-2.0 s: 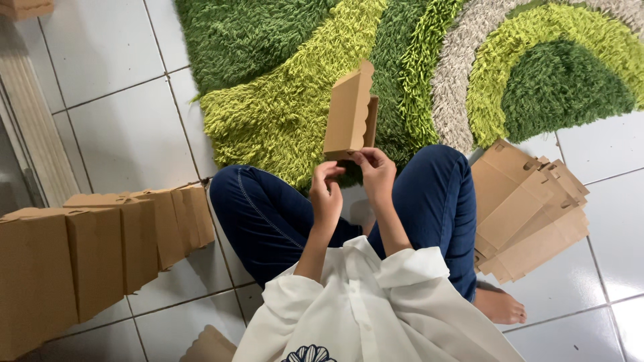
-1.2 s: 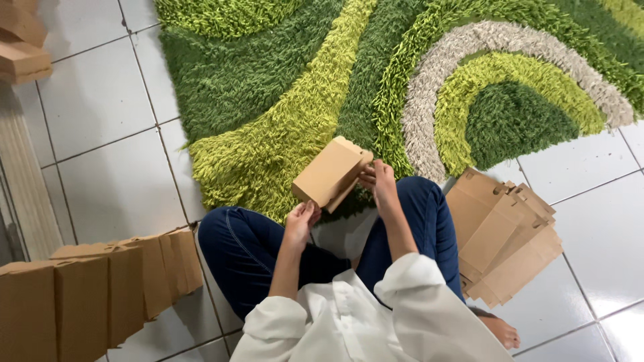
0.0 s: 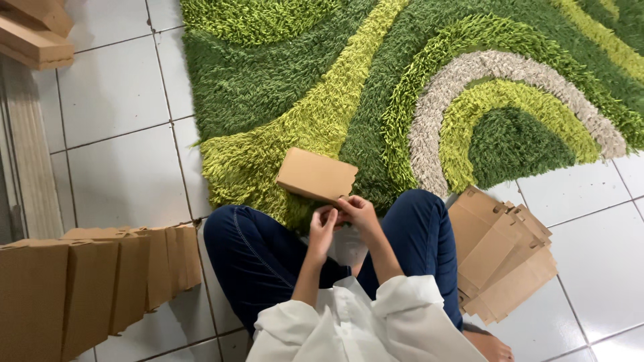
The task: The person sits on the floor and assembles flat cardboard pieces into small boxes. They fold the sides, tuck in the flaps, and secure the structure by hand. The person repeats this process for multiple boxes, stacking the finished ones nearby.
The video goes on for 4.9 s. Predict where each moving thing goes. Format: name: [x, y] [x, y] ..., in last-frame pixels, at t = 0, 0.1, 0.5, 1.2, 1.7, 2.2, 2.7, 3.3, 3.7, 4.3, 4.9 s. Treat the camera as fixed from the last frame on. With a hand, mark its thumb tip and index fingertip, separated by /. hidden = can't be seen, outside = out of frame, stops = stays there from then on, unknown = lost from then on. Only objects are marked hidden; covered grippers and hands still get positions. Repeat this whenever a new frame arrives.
small brown cardboard box with scalloped lid: [317, 177] [316, 178] [315, 180] [310, 177] [311, 172] [318, 171] [327, 169] [338, 168] [328, 178] [332, 179] [331, 173]
left hand: [337, 208]/[332, 208] [337, 208]/[333, 208] [330, 210]/[329, 211] [327, 199]/[322, 200] [333, 181]/[327, 179] [343, 179]/[339, 177] [344, 181]/[343, 179] [347, 184]/[346, 180] stops
right hand: [338, 200]/[342, 205] [335, 204]/[340, 211] [331, 207]/[335, 211] [343, 196]/[341, 197] [345, 181]/[345, 179] [350, 178]/[352, 178] [352, 182]/[356, 180] [358, 185]/[361, 181] [358, 184]/[362, 180] [358, 186]/[362, 183] [356, 187]/[357, 179]

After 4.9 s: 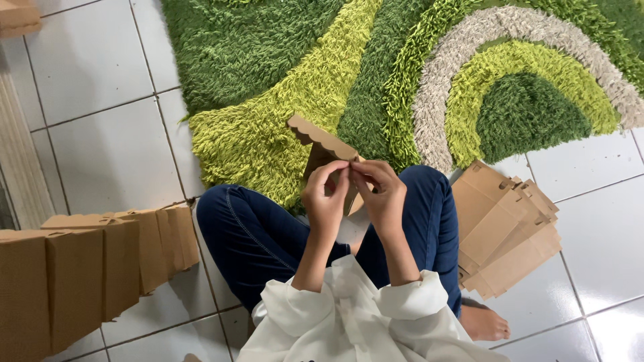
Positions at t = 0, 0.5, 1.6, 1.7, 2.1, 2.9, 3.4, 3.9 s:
small brown cardboard box with scalloped lid: [327, 157] [339, 158] [346, 167] [349, 167] [348, 154] [347, 137] [333, 135] [332, 153]
left hand: [347, 169]/[347, 163] [340, 177]/[336, 161] [313, 186]/[307, 171] [309, 188]/[302, 175] [308, 178]/[294, 169] [315, 167]/[315, 151] [302, 168]/[301, 154] [305, 167]/[302, 155]
right hand: [355, 172]/[355, 164] [352, 181]/[342, 167] [359, 162]/[367, 164] [367, 157]/[371, 157] [391, 126]/[392, 130] [375, 133]/[382, 124] [364, 132]/[364, 124] [362, 143]/[365, 139]

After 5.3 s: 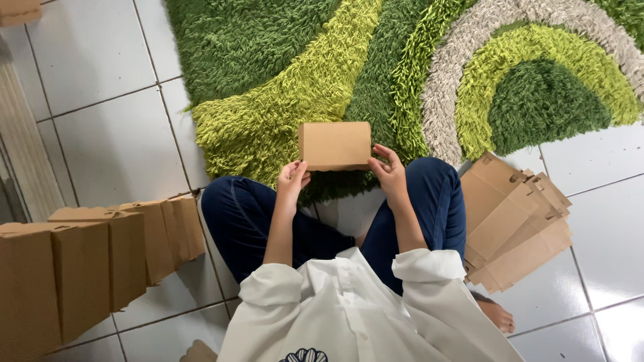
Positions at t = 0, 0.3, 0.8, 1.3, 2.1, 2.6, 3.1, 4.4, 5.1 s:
left hand: [305, 161]/[299, 162] [307, 161]/[300, 163] [308, 164]/[300, 164] [307, 164]/[300, 164] [314, 143]/[302, 127] [310, 139]/[304, 125] [310, 141]/[302, 128] [311, 163]/[305, 118] [314, 170]/[306, 124]
right hand: [370, 159]/[377, 145] [364, 162]/[377, 142] [361, 171]/[364, 155] [358, 170]/[360, 155] [363, 139]/[372, 120] [363, 136]/[371, 116] [334, 169]/[341, 139] [362, 163]/[349, 129] [362, 167]/[353, 129]

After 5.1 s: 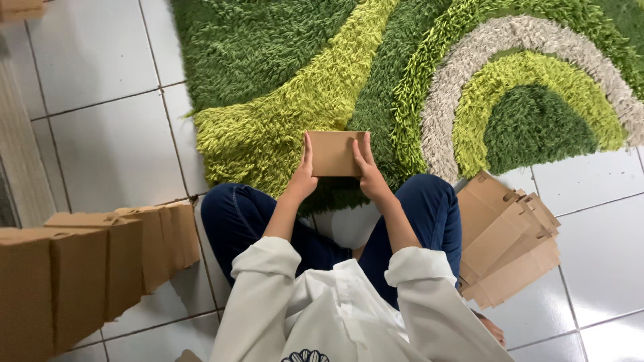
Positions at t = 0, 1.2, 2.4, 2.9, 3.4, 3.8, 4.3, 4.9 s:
small brown cardboard box with scalloped lid: [335, 154] [341, 163] [147, 139] [154, 154] [161, 153] stops
flat die-cut cardboard box blank: [488, 224] [488, 224] [488, 224] [488, 224] [488, 224] [488, 224] [471, 214] [472, 212]
left hand: [313, 178]/[308, 132] [302, 187]/[307, 176] [161, 148]/[174, 165] [173, 167]/[176, 179] [222, 178]/[230, 180] [387, 182]/[383, 202] [465, 259]/[474, 248] [469, 245]/[482, 227]
right hand: [360, 177]/[353, 139] [382, 168]/[374, 176] [380, 165]/[363, 168] [376, 163]/[360, 165] [377, 169]/[376, 173] [483, 229]/[481, 232] [462, 251]/[477, 256] [470, 246]/[474, 250]

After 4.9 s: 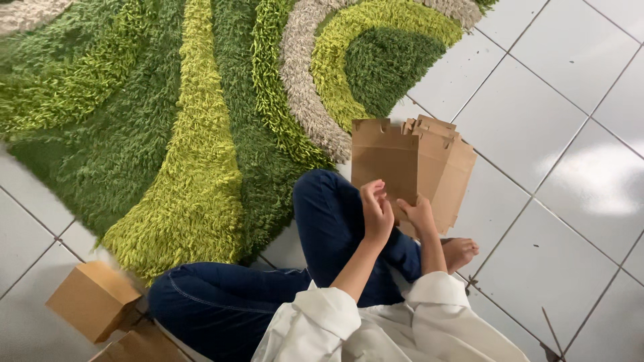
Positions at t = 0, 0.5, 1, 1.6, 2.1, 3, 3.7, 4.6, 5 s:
flat die-cut cardboard box blank: [384, 166] [301, 93] [228, 188] [223, 190] [223, 190] [210, 199] [228, 188] stops
left hand: [382, 202]/[378, 182] [317, 206]/[310, 193] [233, 244]/[224, 231] [228, 234]/[200, 231] [214, 229]/[207, 234] [197, 243]/[180, 236] [185, 244]/[196, 228] [225, 230]/[209, 227] [227, 230]/[211, 227]
right hand: [396, 196]/[404, 196] [332, 164]/[316, 127] [277, 204]/[265, 193] [265, 205]/[262, 186] [266, 196]/[265, 179] [254, 206]/[241, 210] [265, 174]/[269, 167] [277, 204]/[249, 188] [280, 202]/[250, 188]

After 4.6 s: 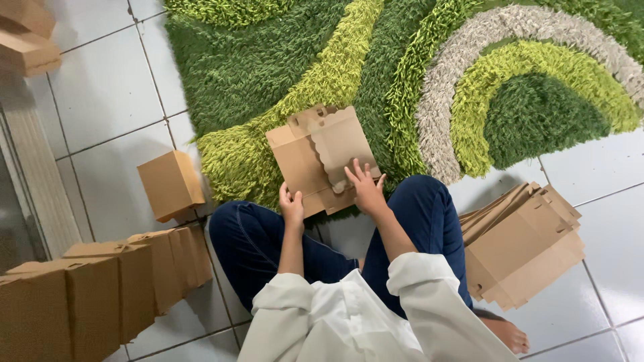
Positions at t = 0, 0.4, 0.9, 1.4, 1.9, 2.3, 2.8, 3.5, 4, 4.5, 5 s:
flat die-cut cardboard box blank: [322, 161] [323, 160] [322, 161] [326, 162] [353, 128] [342, 137] stops
left hand: [300, 192]/[286, 180] [300, 192]/[288, 181] [300, 192]/[286, 181] [287, 183]/[288, 174] [276, 185]/[285, 175] [317, 193]/[318, 181] [323, 202]/[326, 182] [321, 200]/[327, 179] [321, 201]/[327, 178] [322, 202]/[327, 179] [369, 194]/[374, 179]
right hand: [361, 196]/[345, 168] [365, 196]/[345, 169] [367, 172]/[360, 162] [364, 168]/[372, 155] [357, 164]/[360, 164] [333, 179]/[330, 192] [382, 162]/[381, 150] [376, 164]/[376, 141] [391, 163]/[388, 145] [372, 167]/[370, 147] [373, 169]/[367, 154]

